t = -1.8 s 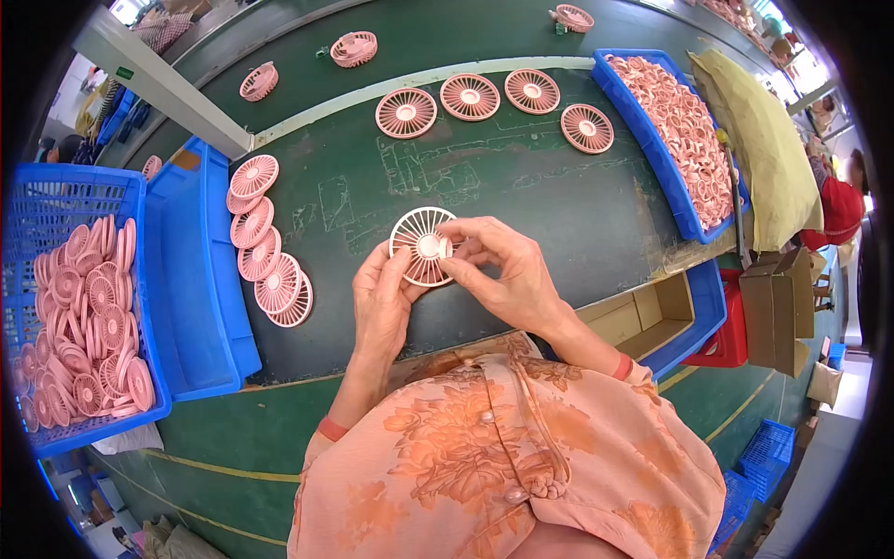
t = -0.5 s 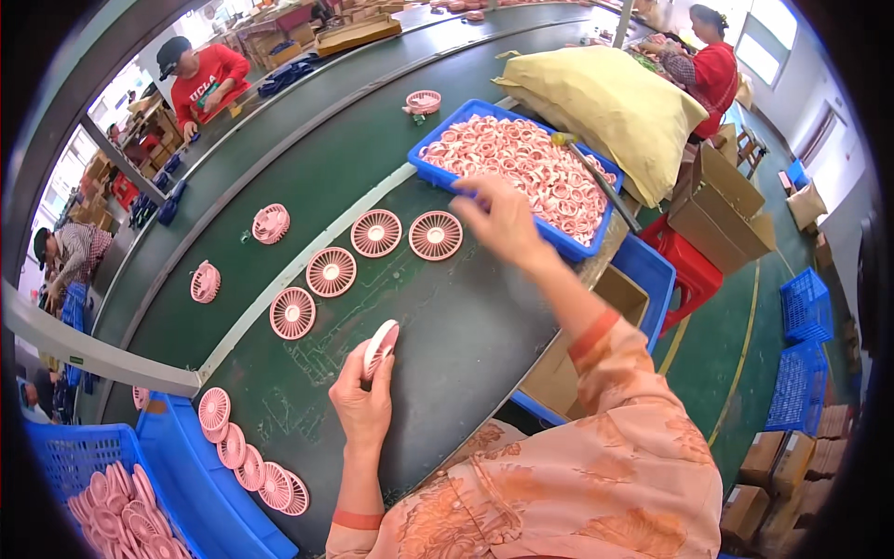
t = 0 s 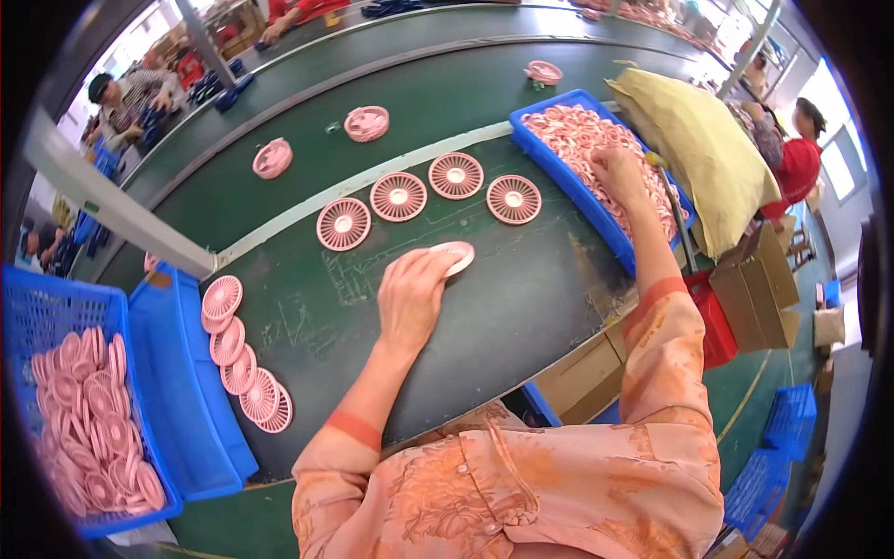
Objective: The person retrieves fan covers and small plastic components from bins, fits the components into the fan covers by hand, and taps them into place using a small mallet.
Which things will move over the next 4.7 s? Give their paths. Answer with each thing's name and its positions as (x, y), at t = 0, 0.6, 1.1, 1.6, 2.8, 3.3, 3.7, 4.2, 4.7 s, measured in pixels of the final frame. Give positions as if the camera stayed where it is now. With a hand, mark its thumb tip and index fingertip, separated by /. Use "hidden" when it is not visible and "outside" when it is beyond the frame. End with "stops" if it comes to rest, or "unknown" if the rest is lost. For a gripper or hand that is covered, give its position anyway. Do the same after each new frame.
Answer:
pink fan cover: (448, 259) (452, 232) stops
pink fan cover: (222, 298) (222, 298) (259, 301) (367, 358) (399, 361) (401, 281) (392, 261) stops
pink fan cover: (215, 320) (215, 320) (215, 320) (215, 320) (215, 320) (215, 320) (215, 320) (218, 311) (328, 332)
small pink plastic ring: hidden hidden (407, 328) (391, 355) (403, 361) hidden hidden hidden hidden
left hand: (444, 276)/(454, 255) (300, 272)/(271, 263) (266, 298)/(252, 288) (343, 359)/(357, 351) (393, 355)/(391, 346) (400, 293)/(392, 279) (418, 292)/(407, 264) (256, 305)/(229, 292) (320, 333)/(319, 319)
right hand: (589, 164)/(591, 160) (608, 163)/(612, 162) (414, 334)/(403, 314) (396, 367)/(386, 343) (405, 376)/(395, 349) (596, 161)/(592, 157) (584, 155)/(585, 152) (584, 170)/(579, 163) (415, 349)/(401, 329)

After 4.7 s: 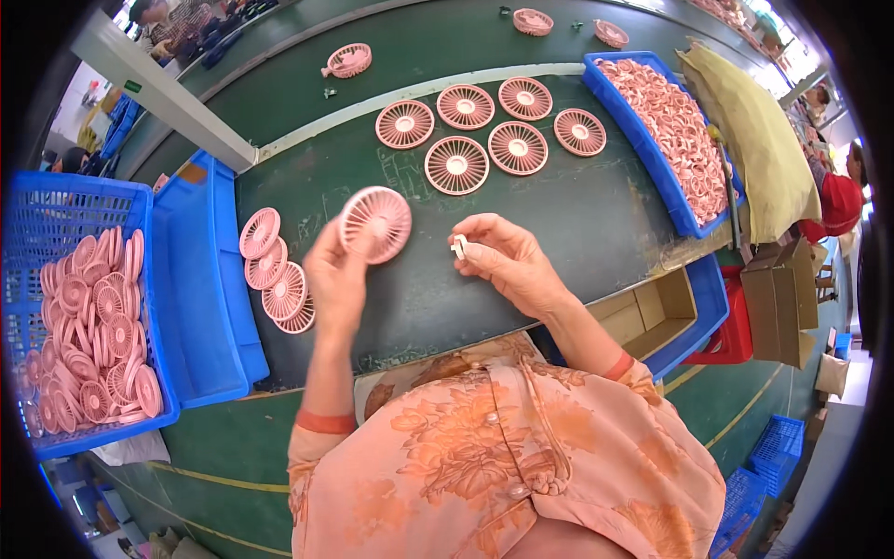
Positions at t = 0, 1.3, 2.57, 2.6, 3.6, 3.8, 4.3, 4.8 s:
pink fan cover: (374, 225) (433, 291) (476, 267) (477, 262) (388, 188) stops
pink fan cover: (260, 233) (260, 233) (260, 233) (260, 233) (260, 233) (249, 239) (340, 236) (404, 264)
small pink plastic ring: hidden hidden hidden hidden hidden (557, 207) (431, 258) (411, 264)
left hand: (364, 227)/(364, 215) (410, 267)/(428, 276) (475, 282)/(468, 253) (476, 273)/(467, 245) (396, 222)/(378, 192) (310, 226)/(275, 206) (329, 241)/(339, 230) (388, 267)/(402, 254)
right hand: (467, 254)/(455, 231) (447, 302)/(438, 289) (471, 272)/(461, 253) (476, 259)/(467, 239) (634, 140)/(630, 136) (559, 214)/(549, 187) (439, 268)/(429, 247) (414, 273)/(409, 254)

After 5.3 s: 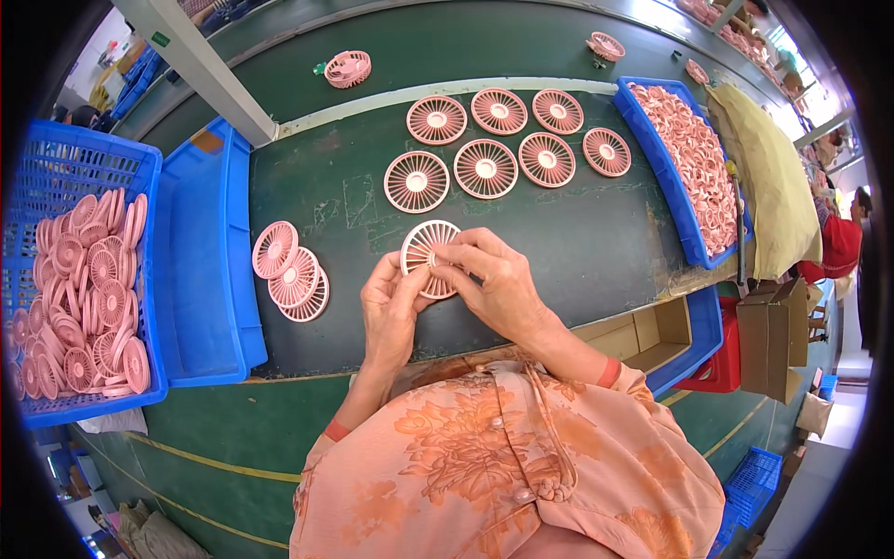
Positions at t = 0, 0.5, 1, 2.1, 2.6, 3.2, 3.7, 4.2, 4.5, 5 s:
pink fan cover: (434, 259) (453, 259) (475, 248) (457, 250) (461, 265) (407, 244) (369, 144) (380, 127) stops
pink fan cover: (275, 249) (275, 249) (275, 249) (275, 249) (275, 249) (275, 249) (275, 249) (275, 249) (287, 242) (401, 271)
small pink plastic ring: (434, 259) (446, 258) (469, 249) hidden hidden hidden hidden hidden hidden hidden
small pink plastic ring: hidden hidden hidden hidden hidden hidden hidden hidden (532, 248) (446, 274)
left hand: (421, 265)/(428, 256) (432, 259)/(435, 251) (462, 256)/(448, 243) (434, 248)/(440, 244) (433, 253)/(444, 248) (401, 237)/(398, 230) (367, 159)/(373, 135) (337, 207)/(313, 178) (312, 241)/(293, 228) (363, 261)/(389, 254)
right hand: (443, 268)/(442, 251) (451, 256)/(455, 228) (475, 241)/(471, 240) (458, 270)/(451, 246) (463, 284)/(456, 267) (655, 127)/(660, 118) (682, 134)/(688, 136) (696, 166)/(693, 161) (531, 243)/(524, 233) (449, 283)/(438, 260)

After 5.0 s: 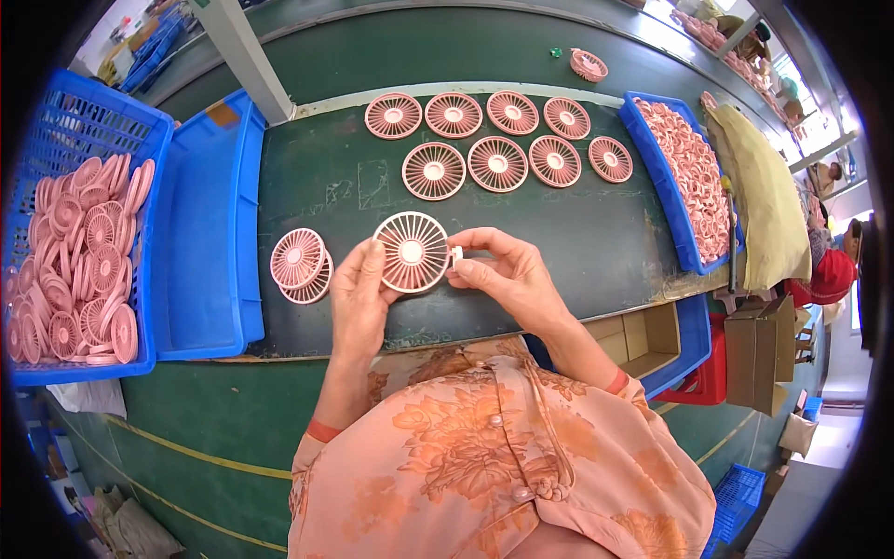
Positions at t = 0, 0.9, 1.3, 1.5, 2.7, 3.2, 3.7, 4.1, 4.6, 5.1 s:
pink fan cover: (411, 252) (427, 281) (441, 252) (407, 228) (333, 127) stops
pink fan cover: (298, 259) (298, 259) (298, 259) (298, 259) (298, 259) (342, 246) (409, 265) (421, 271) (425, 291) (466, 272)
small pink plastic ring: hidden hidden hidden hidden hidden (464, 255) (443, 265) (425, 272) hidden hidden
left hand: (373, 240)/(397, 237) (401, 257)/(418, 264) (433, 258)/(430, 229) (401, 231)/(392, 209) (336, 241)/(300, 201) (398, 266)/(329, 220) (385, 249)/(392, 248) (402, 258)/(406, 253) (404, 264)/(415, 268) (453, 270)/(451, 247)
right hand: (458, 265)/(448, 244) (438, 291)/(430, 283) (520, 211)/(530, 164) (641, 136)/(646, 125) (689, 161)/(686, 165) (471, 257)/(459, 235) (447, 281)/(437, 254) (433, 280)/(427, 264) (432, 304)/(425, 296) (466, 283)/(467, 251)

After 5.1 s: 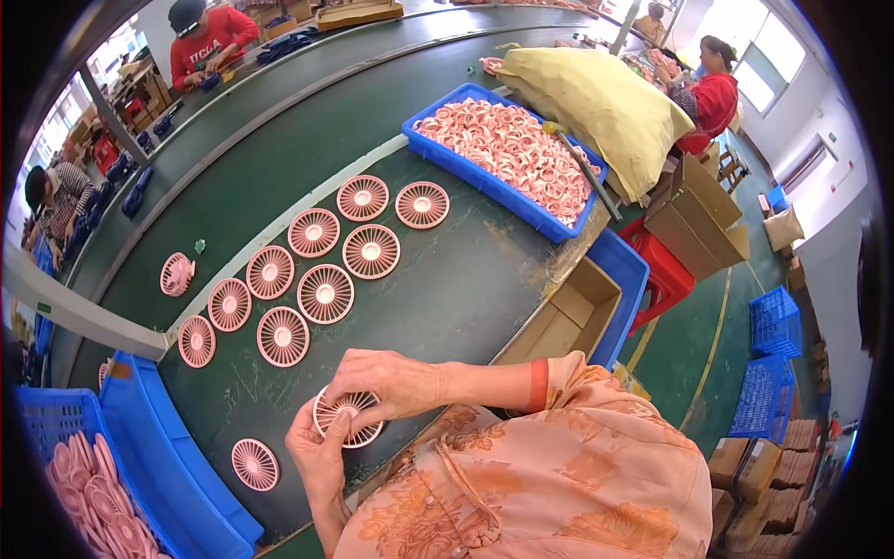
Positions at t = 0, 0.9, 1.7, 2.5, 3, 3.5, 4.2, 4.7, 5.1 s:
pink fan cover: (348, 414) (232, 374) stops
pink fan cover: (254, 464) (254, 464) (311, 452) (311, 432) (335, 445) (331, 432) (348, 420) (337, 415) (244, 427)
small pink plastic ring: hidden hidden (348, 404) (317, 428) hidden hidden hidden hidden hidden
left hand: (344, 411)/(333, 390) (267, 388)/(239, 366) (301, 435)/(298, 440) (303, 432)/(307, 418) (309, 428)/(324, 419) (333, 436)/(321, 409) (321, 418)/(339, 406) (335, 415)/(330, 398) (246, 425)/(238, 419)
right hand: (354, 422)/(337, 398) (492, 128)/(502, 131) (342, 404)/(336, 401) (327, 431)/(311, 421) (347, 447)/(335, 444) (339, 444)/(329, 429) (361, 430)/(346, 423) (358, 430)/(321, 377) (453, 258)/(457, 224)

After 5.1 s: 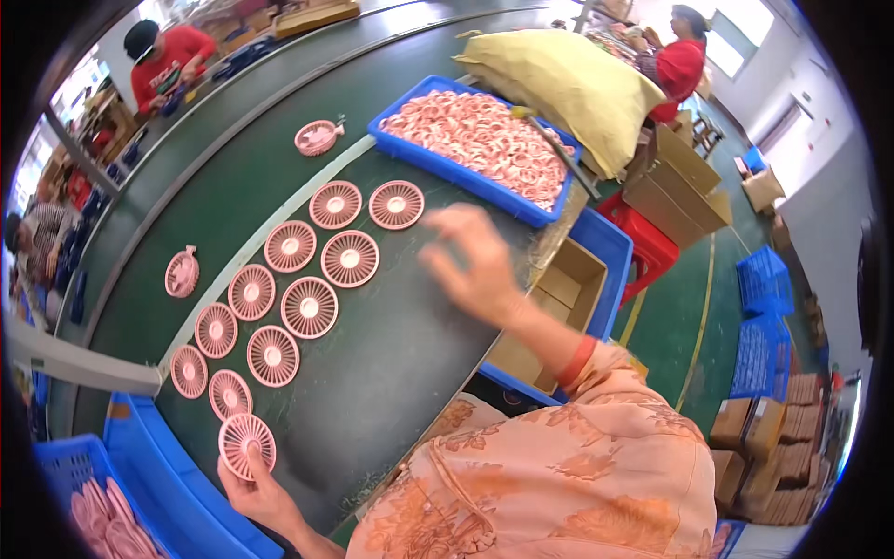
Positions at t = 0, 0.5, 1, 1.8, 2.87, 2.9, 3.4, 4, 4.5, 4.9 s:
pink fan cover: (247, 446) (349, 397) stops
small yellow-headed mallet: (560, 151) (555, 141) (448, 208) (416, 209) (383, 266) (383, 264) (350, 236) (319, 247) (345, 302) (328, 303)
left hand: (249, 444)/(241, 438) (362, 412)/(350, 390) (391, 408)/(337, 368) stops
right hand: (435, 254)/(436, 219) (567, 164)/(577, 163) (468, 242)/(467, 232) (442, 232)/(449, 231) (420, 278)/(430, 277) (421, 279)/(432, 278) (387, 265)/(401, 268) (346, 255)/(353, 249) (388, 313)/(404, 310) (369, 312)/(383, 308)

